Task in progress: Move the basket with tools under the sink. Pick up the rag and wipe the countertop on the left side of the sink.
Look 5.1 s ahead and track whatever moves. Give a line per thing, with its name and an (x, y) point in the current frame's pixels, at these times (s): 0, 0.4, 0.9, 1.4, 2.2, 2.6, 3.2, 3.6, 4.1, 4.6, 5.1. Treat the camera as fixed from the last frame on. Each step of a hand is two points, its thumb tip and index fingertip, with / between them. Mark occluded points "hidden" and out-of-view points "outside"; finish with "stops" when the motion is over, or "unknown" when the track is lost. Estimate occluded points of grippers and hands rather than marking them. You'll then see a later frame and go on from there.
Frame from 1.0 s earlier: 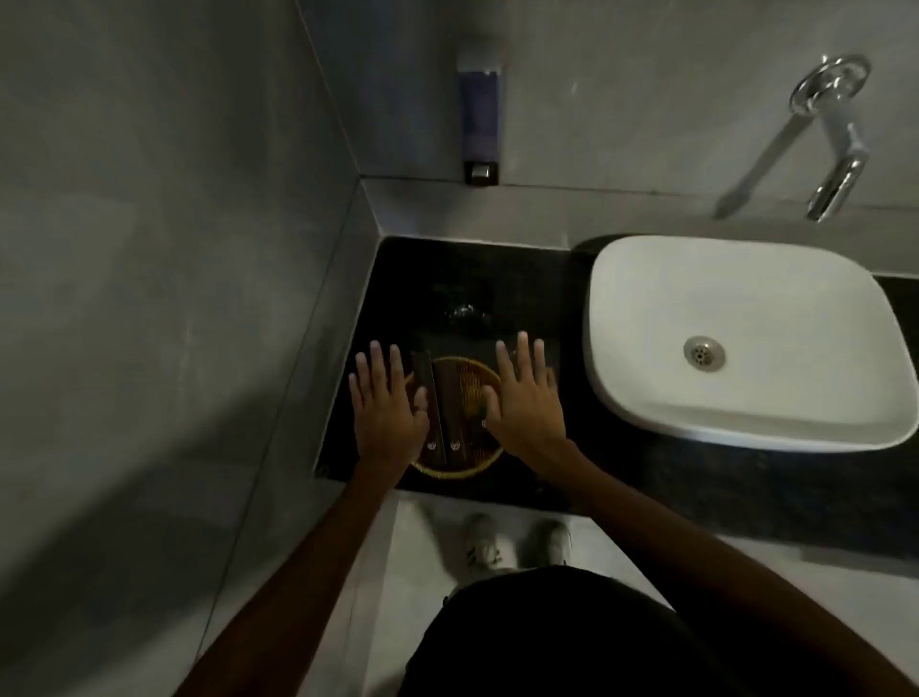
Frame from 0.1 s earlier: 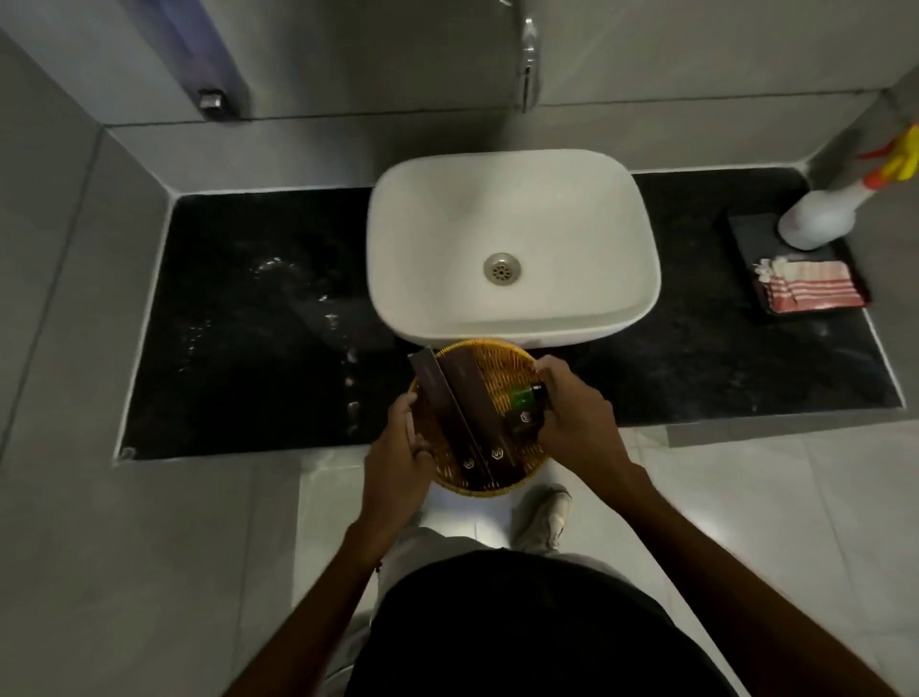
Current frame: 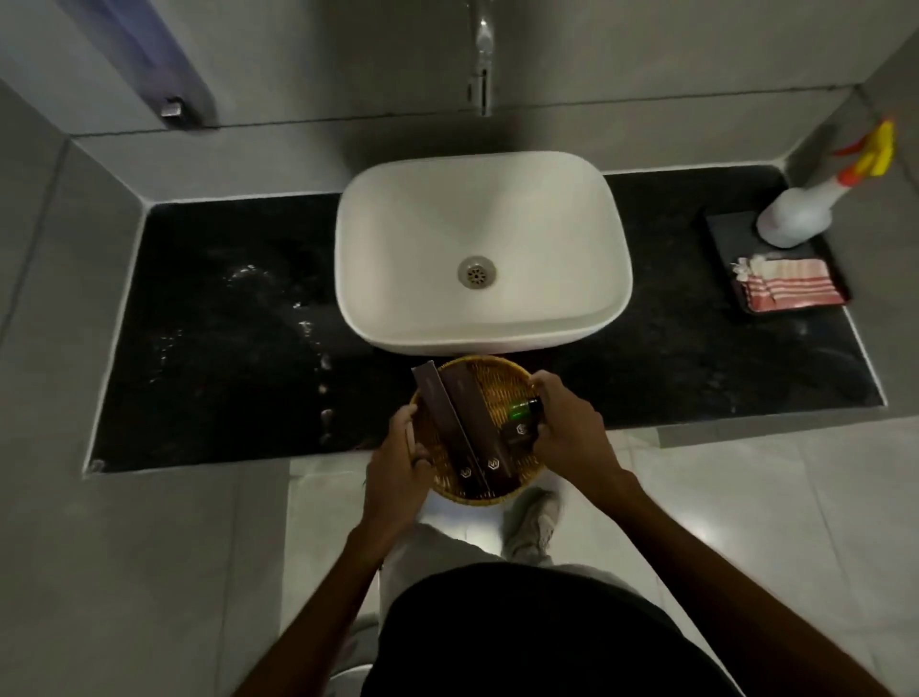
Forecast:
round wicker basket with toiletries: (478, 430) (485, 411) stops
red and white striped rag: (788, 285) (788, 285) (788, 285) (768, 260) (286, 340) (335, 430) (338, 418) (332, 368) (275, 281) (194, 279) (188, 271)
left hand: (419, 462)/(417, 407) (468, 410)/(429, 377) (671, 364)/(654, 311) (676, 347)/(658, 316) (252, 341)/(278, 323) (282, 437)/(298, 418) (237, 377)/(223, 348) (239, 377)/(227, 350) (241, 375)/(229, 348) (243, 375)/(229, 346) (210, 309)/(186, 277)
right hand: (535, 434)/(525, 387) (549, 406)/(570, 355) (751, 289)/(796, 265) (789, 275)/(792, 268) (314, 329)/(321, 305) (351, 428)/(357, 416) (306, 394)/(365, 400) (293, 341)/(361, 346) (243, 289)/(295, 254) (171, 308)/(188, 260) (279, 325)/(315, 291)

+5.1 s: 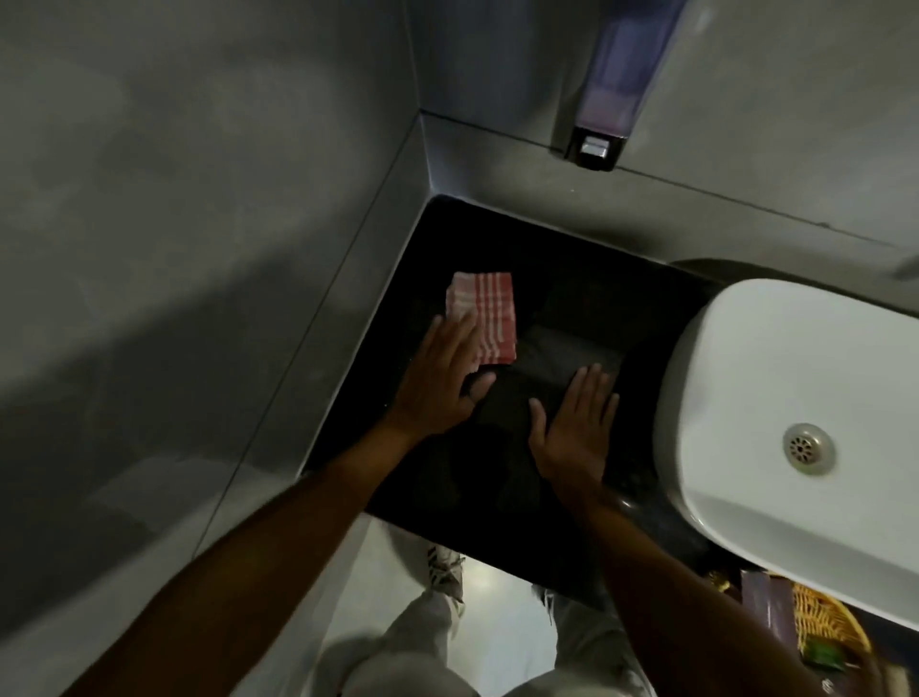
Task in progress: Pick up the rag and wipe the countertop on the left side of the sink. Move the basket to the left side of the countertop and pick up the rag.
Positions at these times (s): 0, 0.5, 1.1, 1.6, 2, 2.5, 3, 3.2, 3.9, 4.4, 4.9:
round wicker basket with toiletries: (800, 629) (800, 629) (800, 629) (800, 629) (800, 629) (800, 629) (800, 629) (800, 629) (684, 640) (485, 483) (483, 484)
red and white striped rag: (482, 316) (464, 326) (388, 444) (361, 538) (369, 546) (492, 406) (502, 361) stops
left hand: (490, 371)/(476, 321) (520, 349)/(469, 288) (437, 435)/(357, 409) (393, 541)/(353, 495) (351, 504)/(397, 533) (457, 402)/(471, 400) (534, 460)/(516, 399) (718, 674)/(716, 588) (661, 655)/(631, 567) (432, 475)/(438, 408) (497, 357)/(472, 330)
right hand: (539, 405)/(589, 379) (544, 401)/(590, 375) (544, 404)/(588, 376) (545, 412)/(579, 381) (465, 481)/(467, 457) (524, 423)/(535, 387) (606, 453)/(628, 394) (764, 653)/(792, 594) (752, 682)/(758, 653) (527, 535)/(540, 494) (536, 364)/(539, 379)

